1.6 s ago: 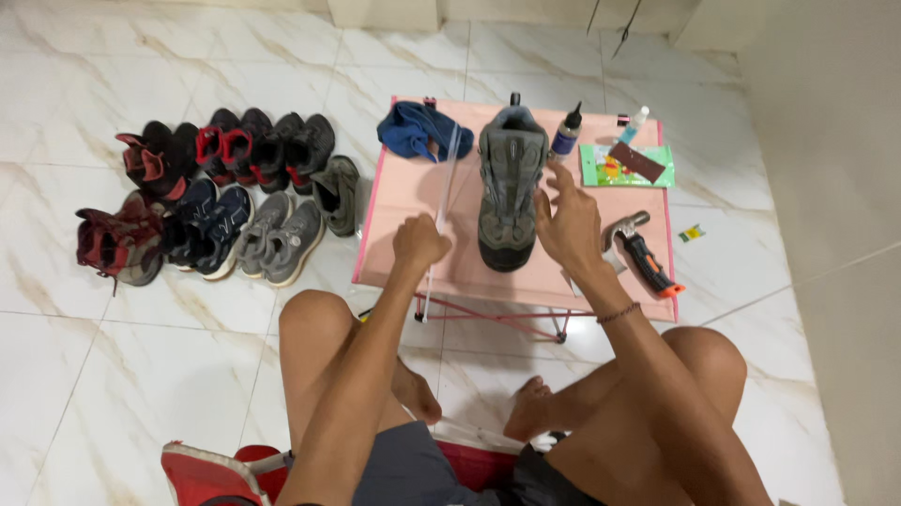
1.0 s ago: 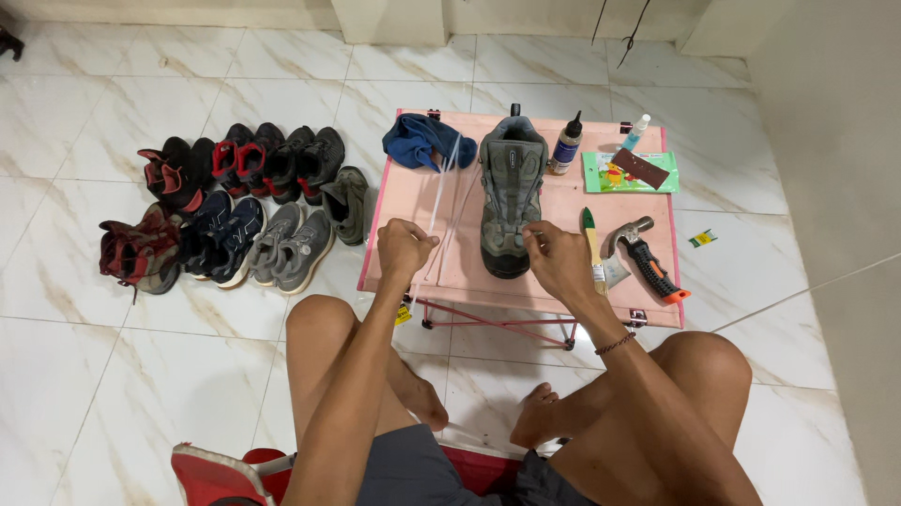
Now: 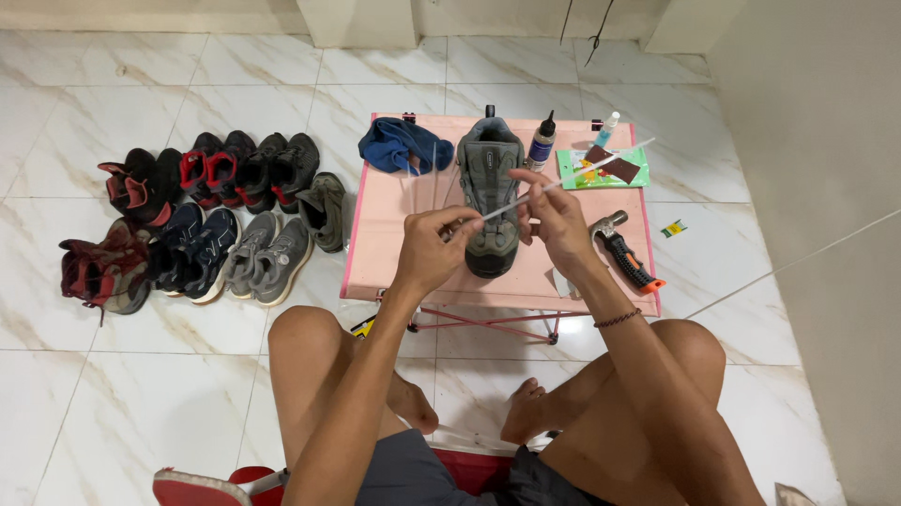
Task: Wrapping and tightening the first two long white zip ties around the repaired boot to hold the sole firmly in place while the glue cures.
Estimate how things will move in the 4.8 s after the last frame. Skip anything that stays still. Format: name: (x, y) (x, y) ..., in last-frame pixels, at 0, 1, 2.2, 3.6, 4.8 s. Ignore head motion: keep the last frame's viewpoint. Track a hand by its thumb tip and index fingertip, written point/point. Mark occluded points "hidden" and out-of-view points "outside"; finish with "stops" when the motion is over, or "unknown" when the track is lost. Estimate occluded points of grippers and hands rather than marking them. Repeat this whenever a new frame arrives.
long white zip tie: (563, 180) (558, 220) (573, 248) (536, 252) (487, 244)
left hand: (483, 221)/(483, 220) (469, 230)/(462, 231) (495, 279)/(487, 232) (447, 262)/(454, 240) (470, 246)/(463, 230)
right hand: (534, 184)/(513, 174) (534, 220)/(519, 223) (580, 233)/(570, 232) (522, 250)/(523, 241) (495, 238)/(490, 234)

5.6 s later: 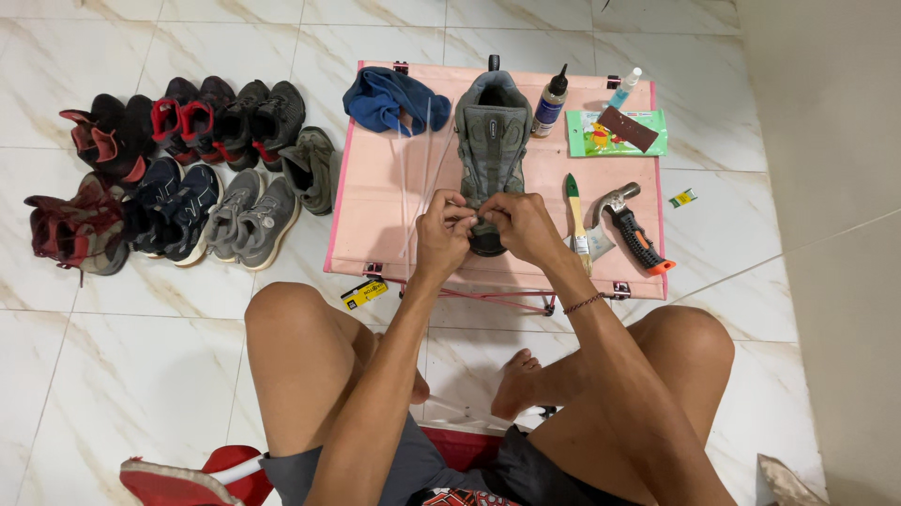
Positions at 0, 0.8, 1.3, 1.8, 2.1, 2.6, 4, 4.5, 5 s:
long white zip tie: (477, 214) (484, 210) (481, 210) (458, 220) (421, 210) (204, 79) (480, 201) (473, 205) (458, 213)
long white zip tie: hidden hidden hidden hidden hidden (401, 193) (601, 81) (585, 124) (613, 131)
left hand: (474, 217)/(463, 204) (464, 208)/(461, 199) (460, 209)/(458, 201) (448, 206)/(450, 203) (371, 162)/(374, 162) (198, 86)/(205, 76) (456, 121)/(459, 116) (436, 147)/(443, 141) (417, 145)/(423, 140)
right hand: (486, 213)/(481, 212) (504, 207)/(503, 201) (506, 207)/(503, 203) (515, 200)/(511, 196) (560, 198)/(562, 190) (394, 223)/(403, 217) (586, 112)/(562, 114) (583, 117)/(580, 108) (614, 110)/(605, 85)

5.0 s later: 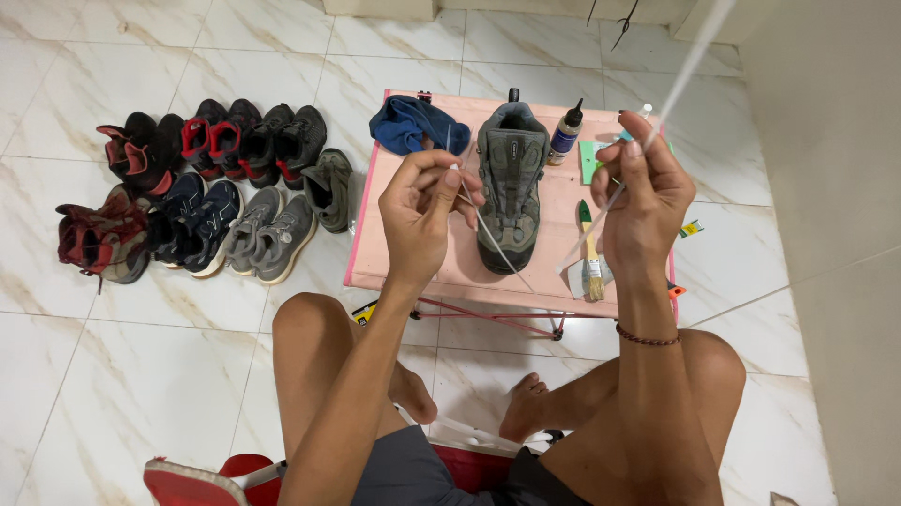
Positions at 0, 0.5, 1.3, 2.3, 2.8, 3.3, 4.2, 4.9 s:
long white zip tie: (486, 232) (492, 238) (491, 152) (496, 170) (516, 181) (536, 185) (526, 175) (456, 227)
long white zip tie: (633, 162) (610, 154) (576, 166) (572, 170) (561, 172) (558, 174) (588, 200) (568, 212)
left hand: (452, 168)/(457, 163) (469, 174)/(472, 169) (484, 102)/(492, 96) (509, 121)/(516, 114) (531, 140)/(538, 133) (559, 169)/(564, 171) (527, 177)/(545, 172) (554, 171)/(557, 170)
right hand: (635, 142)/(626, 120) (605, 153)/(599, 148) (584, 171)/(575, 165) (575, 174)/(566, 167) (565, 167)/(546, 172) (563, 165)/(543, 187) (589, 162)/(573, 168) (564, 172)/(547, 157)

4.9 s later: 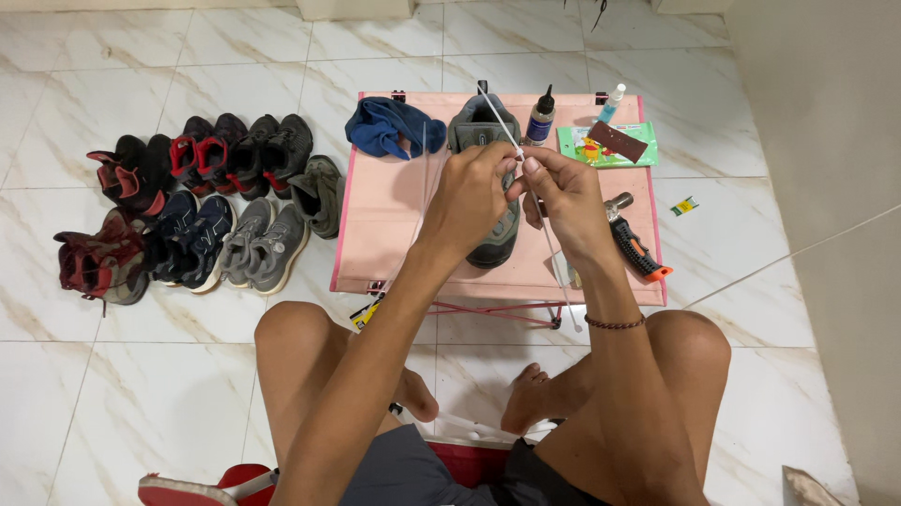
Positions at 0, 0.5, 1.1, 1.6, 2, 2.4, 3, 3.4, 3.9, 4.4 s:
grey hiking boot: (486, 176) (486, 176) (486, 176) (490, 180) (484, 160) (439, 146) (480, 197) stops
long white zip tie: (424, 225) (420, 288) (476, 207) (549, 219) (574, 208) (490, 210) hidden hidden hidden (441, 242)
long white zip tie: (536, 201) (553, 216) (646, 163) (725, 174) (732, 182) (678, 175) (539, 212) (536, 221) (534, 233) (521, 268)
left hand: (516, 161)/(519, 160) (496, 192)/(523, 183) (449, 211)/(464, 192) (505, 175)/(500, 115) (470, 140)/(454, 123) (430, 116)/(409, 95) (489, 175)/(478, 168) (491, 163)/(481, 160) (506, 176)/(497, 157) (434, 257)/(433, 234)
right hand: (528, 161)/(511, 148) (537, 158)/(519, 153) (646, 154)/(633, 153) (723, 163)/(711, 174) (737, 162)/(728, 171) (681, 161)/(672, 170) (550, 202)/(542, 217) (554, 212)/(549, 223) (544, 226)/(542, 242) (532, 266)/(515, 238)

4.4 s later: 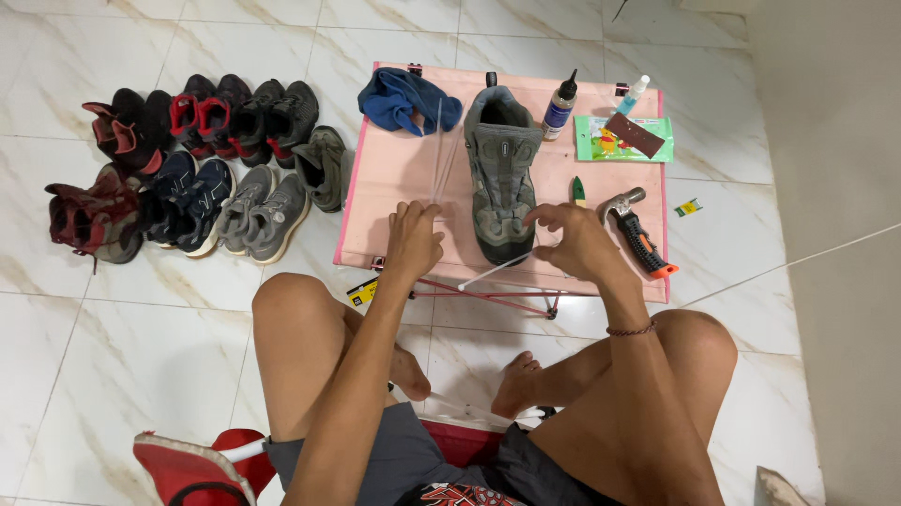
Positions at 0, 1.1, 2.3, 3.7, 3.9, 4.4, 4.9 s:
long white zip tie: (448, 222) (450, 219) (467, 199) stops
long white zip tie: (529, 254) (527, 189) (522, 188) (507, 188) (507, 188) (506, 192) (503, 195)
left hand: (439, 237)/(440, 213) (431, 223)/(435, 223) (469, 177)/(493, 180) (481, 191)/(488, 186) (483, 187)/(486, 189) (489, 189)/(489, 189) (496, 195)/(492, 182)
right hand: (540, 253)/(526, 223) (527, 202)/(525, 197) (530, 174)/(518, 180) (506, 179)/(499, 186) (502, 180)/(496, 187) (501, 184)/(493, 191) (495, 192)/(491, 198)

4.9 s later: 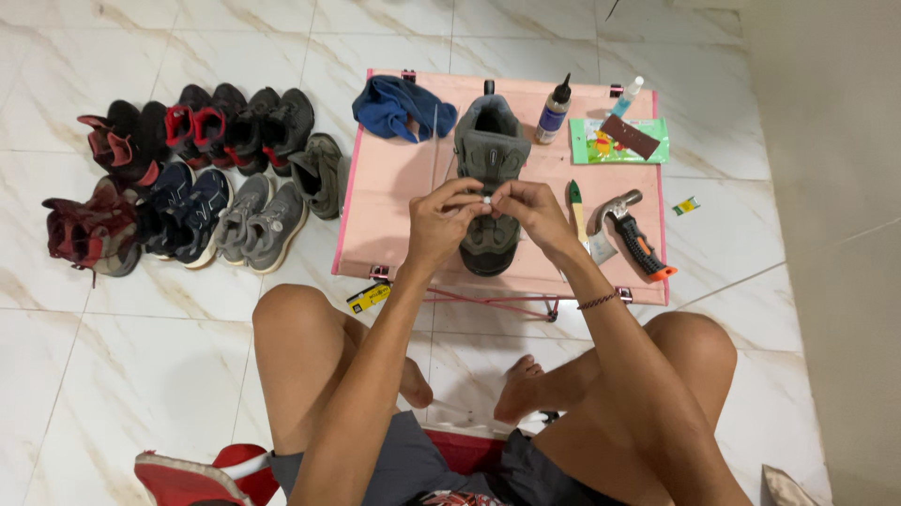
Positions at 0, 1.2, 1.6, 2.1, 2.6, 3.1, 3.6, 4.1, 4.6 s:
grey hiking boot: (490, 177) (487, 188) (497, 187) (490, 190) (493, 185) (490, 186) (490, 183) (497, 186) (510, 176)
long white zip tie: (466, 205) (472, 208) (468, 206) (457, 215) (451, 217) (439, 200) (454, 208) (470, 219) (468, 205)
long white zip tie: (498, 204) (496, 211) (492, 208) (491, 214) (483, 223) (480, 226) (478, 229) (476, 231) (469, 221)
left hand: (491, 204)/(487, 191) (484, 208)/(480, 198) (472, 209)/(471, 204) (458, 208)/(460, 211) (447, 208)/(447, 219) (446, 207)/(448, 216) (459, 212)/(465, 211) (470, 224)/(467, 219) (475, 216)/(473, 212)
right hand: (491, 200)/(486, 207) (490, 193)/(495, 211) (490, 172)/(477, 190) (501, 225)/(496, 208) (461, 252)/(459, 216) (444, 226)/(444, 202) (458, 200)/(457, 210) (476, 188)/(482, 213) (465, 170)/(475, 201)

